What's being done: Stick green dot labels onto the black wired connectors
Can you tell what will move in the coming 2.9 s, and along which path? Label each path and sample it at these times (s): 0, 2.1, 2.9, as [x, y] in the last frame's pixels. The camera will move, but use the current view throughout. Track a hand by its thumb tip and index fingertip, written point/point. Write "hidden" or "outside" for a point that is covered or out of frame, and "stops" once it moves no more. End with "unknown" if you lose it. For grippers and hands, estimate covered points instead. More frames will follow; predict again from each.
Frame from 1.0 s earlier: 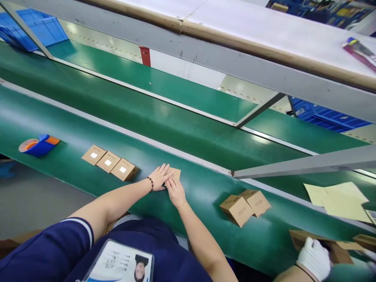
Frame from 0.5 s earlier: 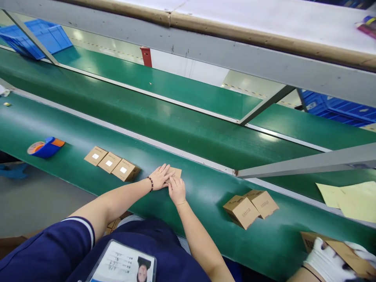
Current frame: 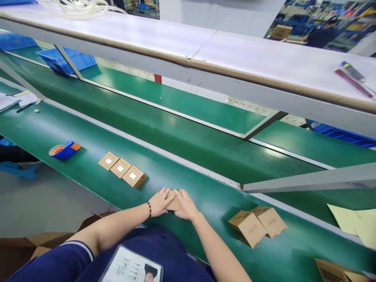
small cardboard box: [109, 161] [114, 161] [122, 184]
small cardboard box: [120, 168] [120, 168] [135, 186]
small cardboard box: [134, 176] [134, 176] [152, 189]
small cardboard box: [173, 201] [152, 184] [172, 192]
small cardboard box: [248, 228] hidden [178, 194]
left hand: [166, 212]/[175, 193] [106, 152]/[108, 156] [123, 166]/[126, 178]

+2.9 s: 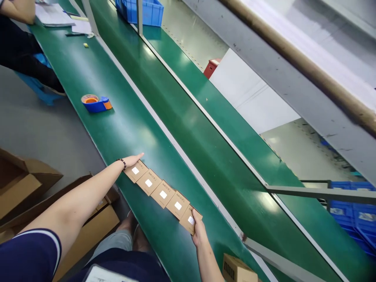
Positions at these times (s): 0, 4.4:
left hand: [145, 154]/[141, 167] [79, 278]/[84, 270]
right hand: [194, 209]/[189, 209] [174, 266]/[178, 248]

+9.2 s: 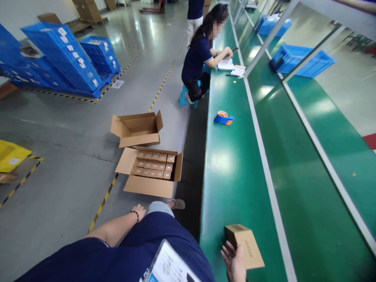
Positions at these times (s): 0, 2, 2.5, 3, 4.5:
small cardboard box: [245, 246] hidden hidden [234, 241] [233, 239]
right hand: [239, 245]/[235, 241] outside outside [243, 254]/[234, 247] [231, 248]/[229, 253]

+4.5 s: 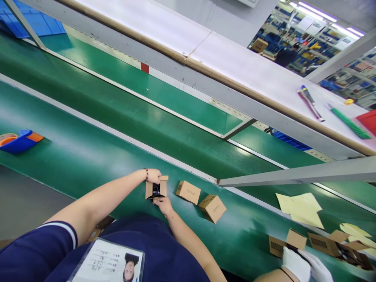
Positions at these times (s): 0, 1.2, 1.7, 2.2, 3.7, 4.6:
left hand: [158, 184]/[158, 180] [139, 188]/[144, 182] [146, 191]/[150, 185] [142, 202]/[144, 186] [145, 194]/[155, 179] [147, 196]/[155, 179]
right hand: [154, 201]/[156, 204] [168, 190]/[169, 179] [168, 190]/[169, 183] [161, 200]/[161, 189] [157, 195]/[156, 186] [151, 196]/[148, 191]

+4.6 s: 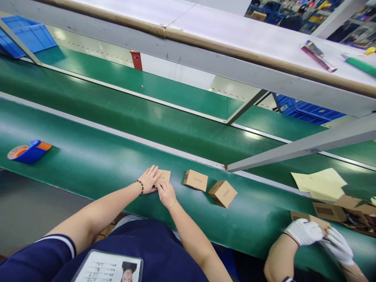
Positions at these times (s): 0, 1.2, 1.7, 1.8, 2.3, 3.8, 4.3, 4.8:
small cardboard box: [196, 180] [196, 180] [196, 180] [196, 180] [196, 180] [196, 180] [196, 180] [180, 178]
right hand: [159, 188]/[156, 184] [158, 188]/[157, 184] [159, 188]/[157, 186] [159, 189]/[157, 186] [159, 189]/[158, 185] [161, 186]/[161, 182] [171, 190]/[171, 175] [182, 185]/[189, 173]

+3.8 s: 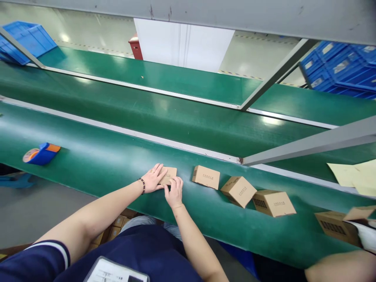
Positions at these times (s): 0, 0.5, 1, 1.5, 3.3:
small cardboard box: [168, 176] [171, 178] [170, 181] [161, 180] [148, 181]
small cardboard box: [206, 177] [206, 177] [187, 176] [184, 179] [164, 181]
small cardboard box: [239, 191] [239, 191] [239, 191] [229, 187] [181, 180]
small cardboard box: [274, 204] [274, 204] [274, 204] [274, 204] [195, 178]
left hand: [164, 186]/[166, 170] [167, 186]/[172, 169] [168, 191]/[169, 175] [185, 191]/[186, 175] [146, 171]/[145, 176]
right hand: [167, 185]/[167, 181] [177, 189]/[177, 174] [190, 183]/[198, 170] [232, 197]/[228, 175] [202, 172]/[202, 174]

